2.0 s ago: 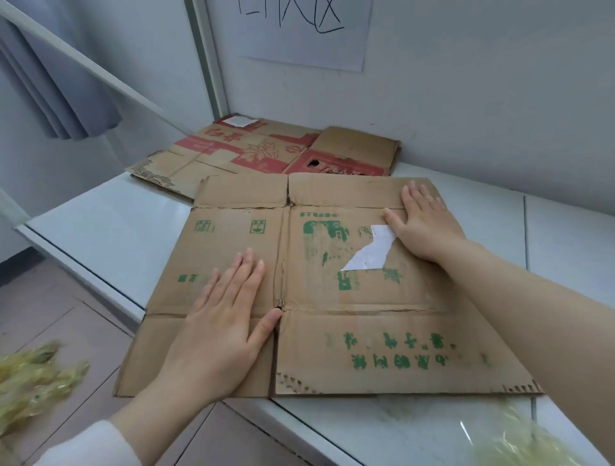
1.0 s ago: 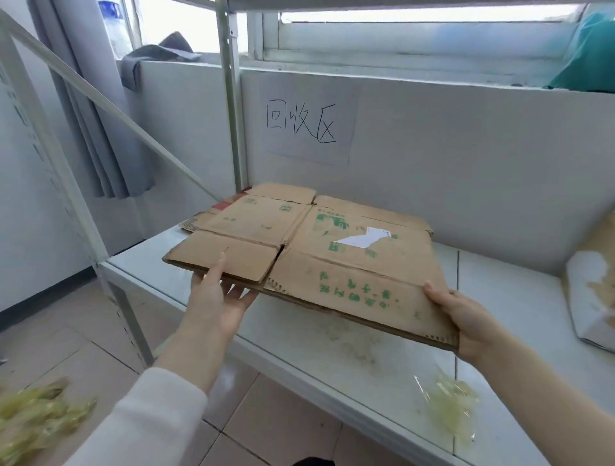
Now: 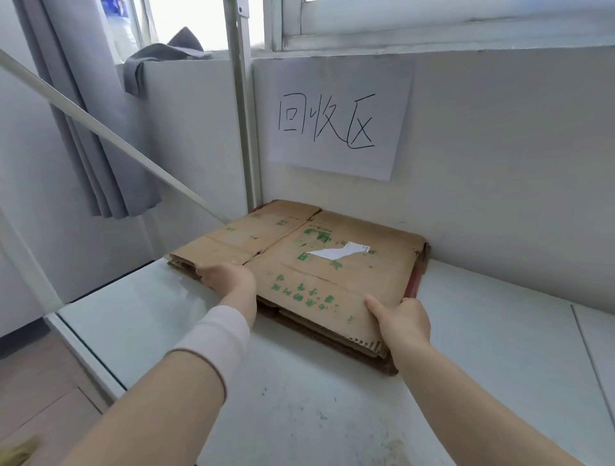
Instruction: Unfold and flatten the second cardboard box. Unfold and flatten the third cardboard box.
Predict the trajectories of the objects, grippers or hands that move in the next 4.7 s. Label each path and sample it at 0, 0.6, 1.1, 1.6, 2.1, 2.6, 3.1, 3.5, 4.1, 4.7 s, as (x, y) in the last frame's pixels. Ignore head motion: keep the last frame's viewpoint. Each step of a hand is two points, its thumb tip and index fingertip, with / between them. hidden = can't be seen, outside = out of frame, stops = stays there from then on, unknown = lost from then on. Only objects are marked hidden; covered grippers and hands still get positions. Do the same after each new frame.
left hand: (221, 259)/(193, 261) (369, 337)/(367, 324) unknown
right hand: (367, 293)/(388, 308) (516, 387)/(519, 358) unknown

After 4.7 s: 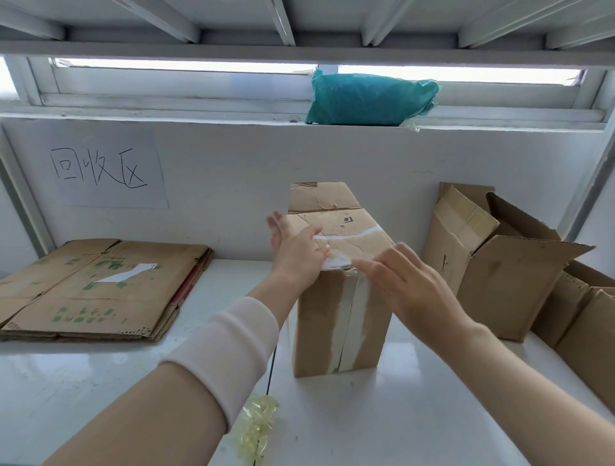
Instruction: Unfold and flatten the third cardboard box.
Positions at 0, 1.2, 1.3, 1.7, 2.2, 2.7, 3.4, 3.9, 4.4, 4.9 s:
foil-lined cardboard box with white patches: (341, 279) (335, 276) (324, 267) (281, 276) (219, 281) (110, 253) (109, 292) (96, 304) (102, 315) (26, 332)
clear tape strip from foil-lined box: (351, 307) (367, 321) (369, 304) (344, 256) (402, 245) (288, 321) (253, 411) (242, 400) (248, 396) (248, 396)
left hand: (324, 241)/(319, 222) (350, 240)/(338, 244) (318, 217)/(307, 227) (191, 239)/(194, 258) (93, 260)/(102, 277) outside outside outside outside outside
right hand: (376, 272)/(360, 258) (353, 307)/(381, 338) (362, 301)/(382, 330) (341, 265)/(348, 256) (395, 249)/(410, 247) (298, 332)/(297, 330) (251, 410)/(265, 389) (254, 380)/(261, 375) (252, 340)/(272, 325) (117, 329)/(128, 247)

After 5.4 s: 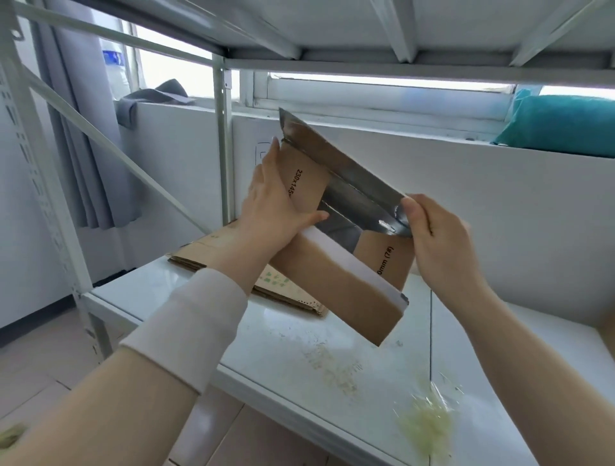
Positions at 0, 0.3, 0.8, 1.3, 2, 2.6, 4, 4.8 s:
foil-lined cardboard box with white patches: (341, 235) (314, 236) (278, 210) (281, 203) (307, 252) (267, 328) (266, 341) (265, 341)
left hand: (328, 211)/(278, 138) (269, 162)/(272, 151) (191, 135)/(213, 123) (189, 141)/(210, 122) (239, 280)/(275, 262) (239, 336)/(244, 309) (259, 324)/(248, 310) (229, 303)/(218, 285)
right hand: (406, 196)/(387, 206) (383, 191)/(366, 199) (325, 243)/(388, 220) (358, 251)/(358, 249) (402, 271)/(382, 255) (324, 362)/(326, 354) (289, 339)/(304, 309) (294, 362)/(310, 324)

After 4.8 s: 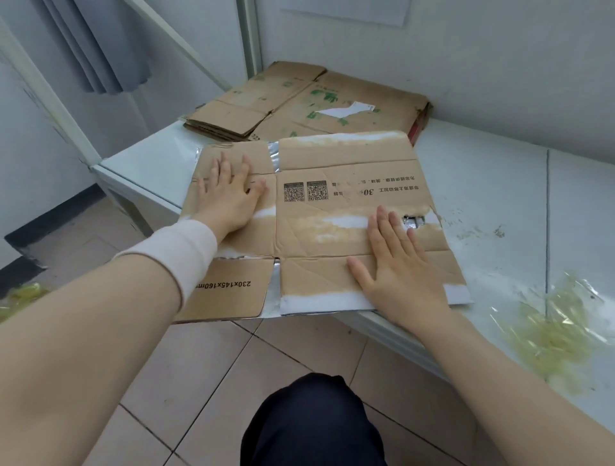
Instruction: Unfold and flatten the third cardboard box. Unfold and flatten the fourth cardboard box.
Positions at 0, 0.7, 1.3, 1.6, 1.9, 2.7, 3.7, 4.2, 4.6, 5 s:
foil-lined cardboard box with white patches: (312, 226) (312, 227) (308, 224) (307, 222) (305, 219) (297, 96) (330, 72) (410, 76) stops
left hand: (263, 178)/(246, 155) (260, 234)/(244, 201) (262, 241)/(245, 202) (260, 241)/(246, 202) (209, 282)/(121, 284) (243, 124)/(251, 125) (277, 89)/(233, 95) (538, 195)/(526, 161) outside outside
right hand: (355, 256)/(374, 207) (354, 238)/(379, 199) (357, 175)/(381, 147) (362, 169)/(386, 142) (370, 165)/(410, 141) (396, 125)/(404, 134) (401, 90)/(424, 97) outside outside outside

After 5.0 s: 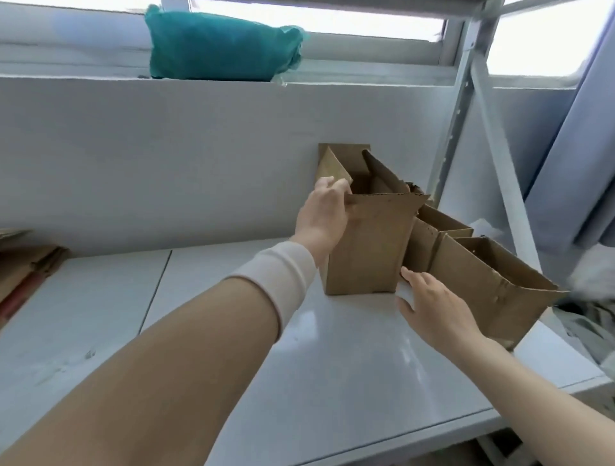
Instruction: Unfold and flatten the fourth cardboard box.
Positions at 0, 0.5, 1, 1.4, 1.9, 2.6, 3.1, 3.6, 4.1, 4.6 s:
plain brown creased cardboard box: (365, 226) (316, 199) (270, 290) (266, 295) (271, 292) (270, 291) (264, 293) (261, 294) (262, 289) (257, 283)
clear tape strip from plain brown box: hidden (307, 290) (251, 352) (236, 368) (241, 368) (240, 365) (227, 377) (230, 377) (268, 388) (262, 365)
left hand: (347, 202)/(345, 194) (275, 127)/(255, 93) (227, 230)/(219, 199) (222, 239)/(213, 207) (214, 291)/(211, 219) (210, 292)/(205, 222) (209, 292)/(206, 223) (220, 297)/(208, 221) (267, 302)/(256, 240) (286, 287)/(266, 214)
right hand: (395, 287)/(401, 256) (359, 208)/(366, 200) (269, 220)/(290, 209) (223, 267)/(269, 269) (246, 271)/(273, 271) (216, 272)/(224, 271) (229, 250)/(233, 261) (240, 294)/(247, 300) (248, 427)/(285, 410) (254, 346)/(258, 356)

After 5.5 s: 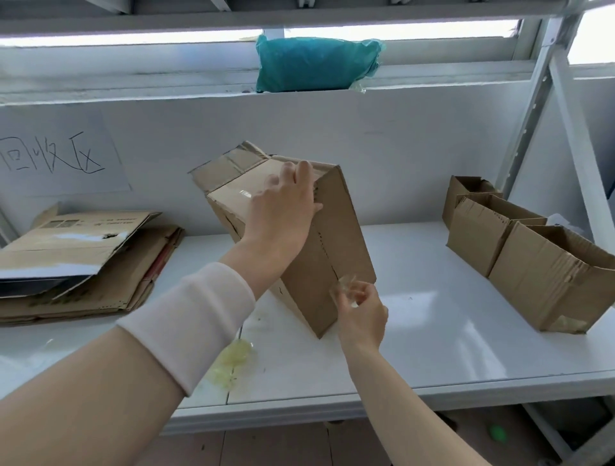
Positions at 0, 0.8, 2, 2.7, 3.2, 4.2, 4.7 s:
plain brown creased cardboard box: (298, 240) (195, 201) (90, 219) (15, 249) outside (72, 245) hidden
clear tape strip from plain brown box: (348, 286) (294, 207) (231, 198) (314, 234) (234, 338) (235, 337) (245, 346)
left hand: (320, 195)/(302, 175) (94, 170)/(73, 173) outside outside outside outside unknown
right hand: (337, 281)/(347, 286) (306, 209)/(310, 207) (252, 203)/(251, 194) (308, 236)/(322, 235) (219, 374)/(218, 350) (240, 343)/(240, 345) (254, 343)/(262, 345)

